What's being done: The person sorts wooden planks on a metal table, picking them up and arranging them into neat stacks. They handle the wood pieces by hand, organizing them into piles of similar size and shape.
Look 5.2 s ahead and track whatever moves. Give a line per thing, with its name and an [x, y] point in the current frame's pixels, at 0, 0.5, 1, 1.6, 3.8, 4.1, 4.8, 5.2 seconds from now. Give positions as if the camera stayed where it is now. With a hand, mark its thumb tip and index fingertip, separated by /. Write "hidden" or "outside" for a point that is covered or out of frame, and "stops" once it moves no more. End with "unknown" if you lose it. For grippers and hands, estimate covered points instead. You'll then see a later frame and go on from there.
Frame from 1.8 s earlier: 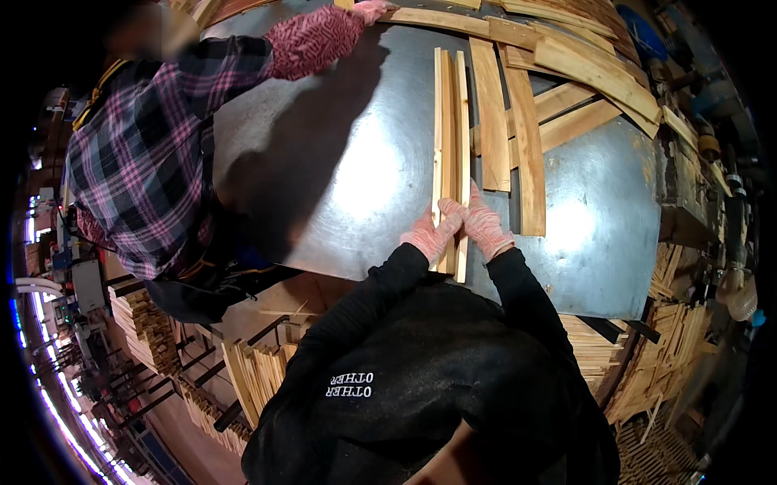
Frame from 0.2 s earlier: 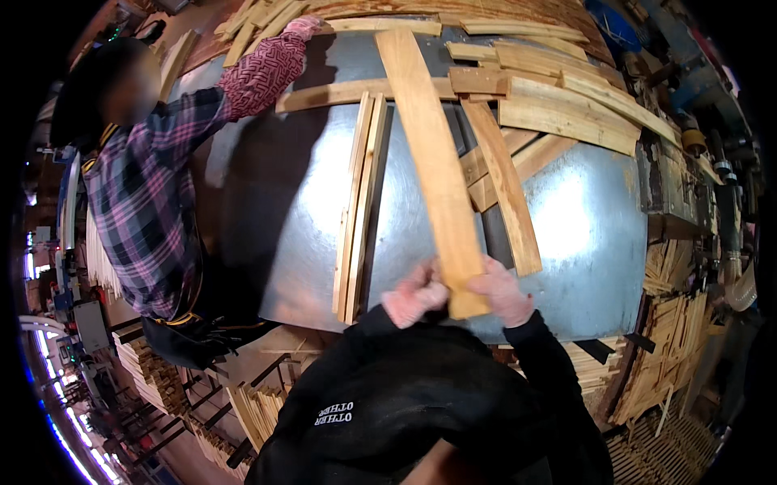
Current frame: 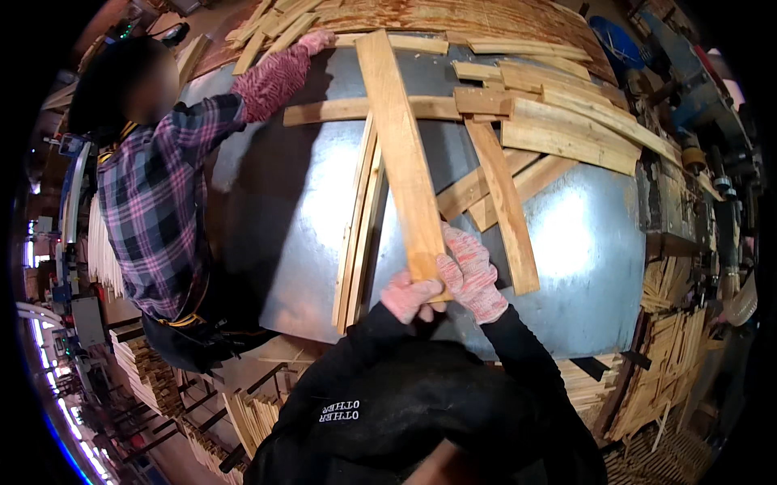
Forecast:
wide wooden plank: [401, 158] [297, 199] [260, 192] [241, 182] stops
wooden plank: [358, 109] [380, 104] [385, 38] [403, 49] [388, 158] [411, 197] [380, 195] [380, 195]
wooden plank: [401, 42] [401, 42] [401, 42] [311, 55] [318, 207] [333, 217] [338, 206] [338, 206]
brown wooden plank: [501, 200] [501, 200] [501, 200] [501, 200] [501, 200] [501, 200] [495, 203] [473, 257]
left hand: [435, 285]/[438, 273] [314, 310]/[309, 305] [281, 262]/[272, 264] [301, 104]/[289, 79] [368, 212]/[345, 197] [335, 264]/[302, 257] [414, 264]/[382, 219] [509, 194]/[493, 149]
right hand: [439, 264]/[444, 230] [428, 123]/[419, 89] [427, 92]/[425, 95] [459, 96]/[460, 64] [405, 263]/[394, 250] [397, 298]/[412, 272] [486, 256]/[511, 227] [544, 233]/[557, 230]

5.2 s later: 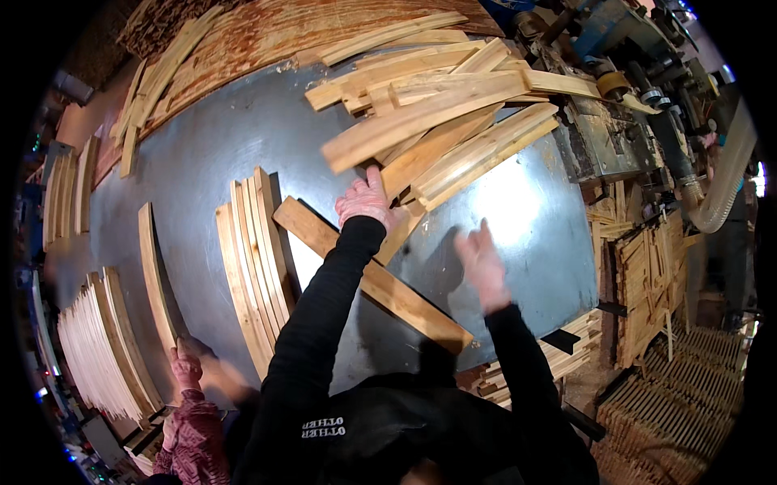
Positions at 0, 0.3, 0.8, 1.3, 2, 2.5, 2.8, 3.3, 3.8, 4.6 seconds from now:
brown wooden plank: [376, 279] [376, 279] [376, 279] [376, 279] [376, 279] [376, 279] [376, 279] [354, 260] [279, 282] [207, 291]
wooden plank: [437, 148] [449, 162] [414, 172] [356, 258] [326, 241] [268, 279] [237, 282] [225, 306] [213, 298] [177, 300]
bunch of pale planks: [486, 155] [504, 153] [515, 255] [401, 271] [343, 271] [314, 279] [257, 307] [221, 319] [211, 315] [155, 293]
left hand: [404, 211]/[371, 168] [400, 240]/[390, 212] [396, 325]/[390, 307] [388, 317]/[394, 291] [364, 305]/[356, 292] [317, 353]/[312, 335] [312, 358]/[290, 340] [289, 382]/[245, 373] [276, 376]/[235, 370] [287, 351]/[273, 347]
right hand: [455, 240]/[473, 226] [477, 163]/[481, 167] [493, 303]/[494, 287] [420, 303]/[417, 271] [366, 329]/[362, 295] [340, 346]/[336, 316] [296, 326]/[301, 301] [430, 319]/[419, 289] [316, 336]/[314, 304] [335, 153]/[324, 118]

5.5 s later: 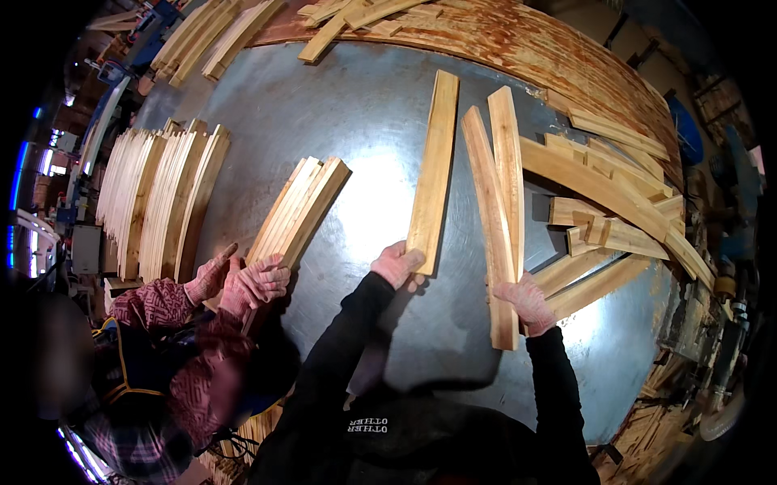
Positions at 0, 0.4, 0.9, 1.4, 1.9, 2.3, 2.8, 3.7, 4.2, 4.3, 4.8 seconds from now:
wooden plank: [433, 170] [367, 143] [403, 24] stops
pair of wooden planks: [500, 212] [440, 214] [506, 275] [562, 274] [493, 280] [494, 253] [466, 235] [445, 239] [418, 210] [404, 207] [342, 211]
orange-brown wooden plank: [589, 188] [589, 188] [510, 189] [437, 266] [379, 261] [294, 175] [294, 175] hidden hidden hidden hidden
wooden plank: hidden hidden hidden hidden hidden [582, 145] [549, 127] [485, 189] stops
wooden plank: hidden hidden hidden hidden hidden hidden hidden [577, 283] [466, 244] [468, 247] [371, 207]
left hand: [419, 256]/[424, 256] [361, 236]/[361, 235] [465, 170]/[448, 130] [428, 287]/[446, 284] [354, 319]/[355, 311] [337, 246]/[320, 228] [452, 302]/[454, 291] [444, 279]/[430, 260] [417, 234]/[403, 226] [416, 234]/[391, 221] [359, 280]/[335, 251]
right hand: [496, 288]/[497, 275] [456, 293]/[467, 277] [489, 394]/[489, 379] [523, 345]/[524, 327] [475, 349]/[483, 340] [463, 329]/[482, 308] [544, 153]/[561, 131] [543, 299]/[581, 271] [455, 234]/[470, 204] [468, 236]/[450, 217] [360, 220]/[378, 197]

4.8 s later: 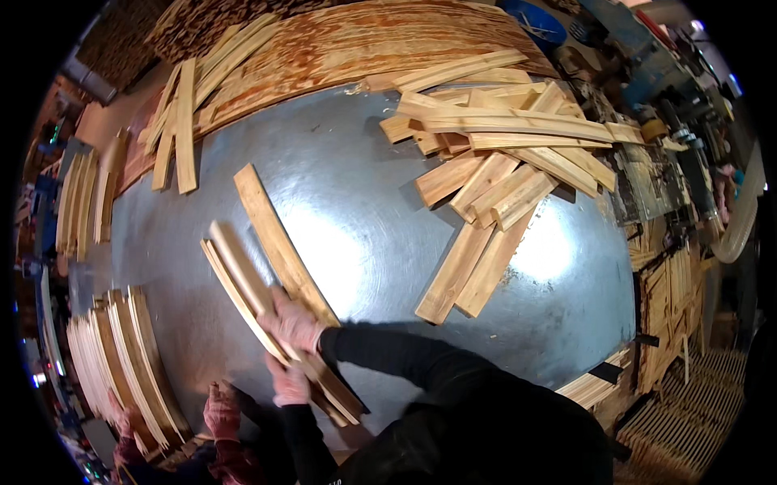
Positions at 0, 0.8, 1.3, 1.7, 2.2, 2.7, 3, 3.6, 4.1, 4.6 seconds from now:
pair of wooden planks: [249, 315] [202, 344] [202, 344] [202, 344] [202, 344] [202, 344] hidden hidden hidden hidden
wooden plank: [282, 255] [282, 245] [324, 321] [318, 326] [289, 314] [268, 320] [260, 312] hidden hidden hidden
wooden plank: [263, 301] [212, 340] [212, 340] [212, 340] [212, 340] [212, 340] hidden hidden hidden hidden
wooden plank: hidden [369, 166] [380, 293] [352, 315] [319, 322] [282, 320] [271, 309] hidden hidden hidden
wooden plank: hidden hidden [317, 179] [371, 259] [395, 291] [294, 318] [283, 303] hidden hidden hidden
wooden plank: hidden hidden hidden hidden hidden hidden [504, 160] [513, 174] [331, 260] [295, 329]
wooden plank: hidden hidden hidden hidden hidden hidden hidden [429, 256] [429, 256] [467, 264]
left hand: [301, 360]/[269, 347] [333, 307]/[293, 303] [392, 347]/[362, 326] [378, 338]/[360, 319] [335, 356]/[312, 352] [329, 401]/[287, 391] [394, 367]/[381, 351] [472, 206]/[442, 172] [357, 373]/[326, 369] [372, 378]/[318, 372]
right hand: [259, 319]/[267, 285] [459, 174]/[454, 143] [347, 235]/[351, 227] [392, 291]/[408, 285] [435, 348]/[432, 312] [453, 236]/[450, 196] [494, 209]/[483, 157] [517, 196]/[516, 150] [496, 273]/[482, 222] [481, 304]/[455, 277]

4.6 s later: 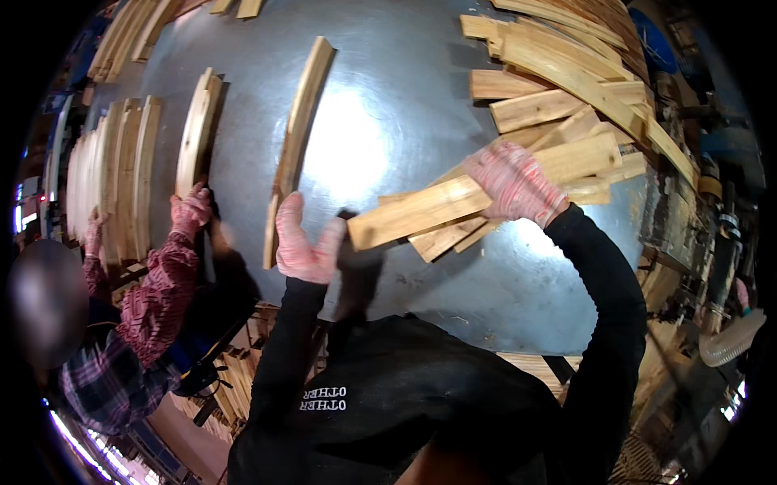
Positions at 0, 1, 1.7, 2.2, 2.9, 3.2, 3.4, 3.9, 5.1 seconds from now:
wooden plank: [486, 192] [286, 145] [286, 145] [286, 145] [286, 145] [286, 145] [286, 145] [286, 145] hidden
wooden plank: hidden [374, 171] [376, 148] [310, 142] [311, 178] [311, 178] [311, 178] [311, 178] hidden
reddish wooden plank: hidden [485, 158] [389, 151] [321, 150] [344, 167] stops
pale wooden plank: hidden [505, 140] [408, 166] [333, 150] [372, 144] [372, 144] hidden hidden hidden
knotty wooden plank: hidden hidden hidden [475, 141] [416, 174] [409, 175] [368, 143] [357, 161] hidden
wooden plank: hidden hidden hidden hidden [555, 75] [524, 137] [471, 123] [329, 112] [174, 146]
wooden plank: hidden hidden hidden hidden [571, 80] [532, 142] [481, 146] [425, 141] [255, 55]
left hand: [345, 225]/[296, 194] [365, 186]/[385, 191] [393, 205]/[351, 183] [320, 245]/[288, 212] [413, 212]/[430, 200] [416, 205]/[419, 195] [369, 214]/[347, 207] [350, 224]/[341, 188] [227, 215]/[196, 194]
right hand: [489, 212]/[477, 171] [506, 183]/[493, 173] [402, 130]/[407, 158] [515, 137]/[493, 101] [597, 142]/[606, 98] [517, 154]/[532, 128] [466, 143]/[467, 131] [407, 117]/[414, 125] [259, 70]/[289, 72]

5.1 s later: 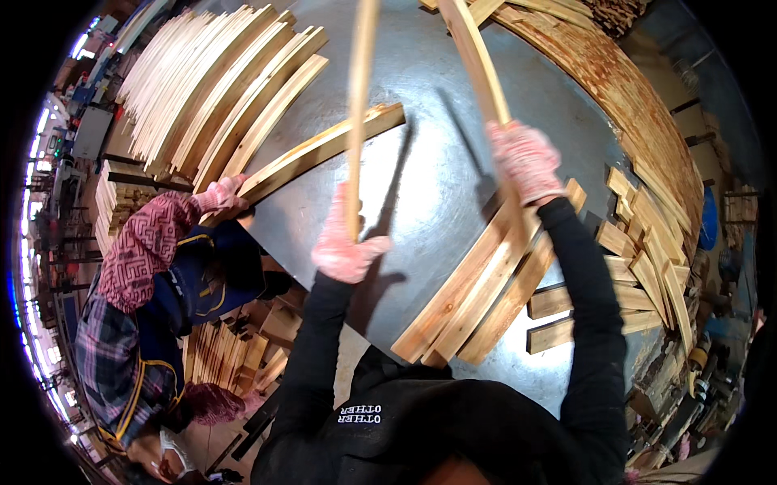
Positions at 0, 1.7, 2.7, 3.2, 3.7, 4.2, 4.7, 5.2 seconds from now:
bundle of wooden planks: hidden [543, 361] [530, 282] [436, 217] [546, 319] stops
wooden plank: hidden hidden [658, 247] [616, 187] [519, 225] [331, 126] [362, 201] [362, 201]
wooden plank: hidden hidden [673, 257] [636, 199] [541, 239] [637, 290] [622, 299] [549, 241]
left hand: [393, 246]/[344, 187] [469, 325]/[465, 289] [418, 287]/[387, 246] [355, 280]/[327, 236] [523, 286]/[517, 270] [309, 231]/[298, 218] [493, 322]/[496, 300] [508, 294]/[502, 289]
right hand: [492, 124]/[507, 143] [481, 291]/[492, 272] [422, 321]/[424, 294] [637, 244]/[656, 205] [537, 285]/[542, 271] [607, 337]/[636, 337] [582, 339]/[607, 323] [522, 311]/[549, 289]

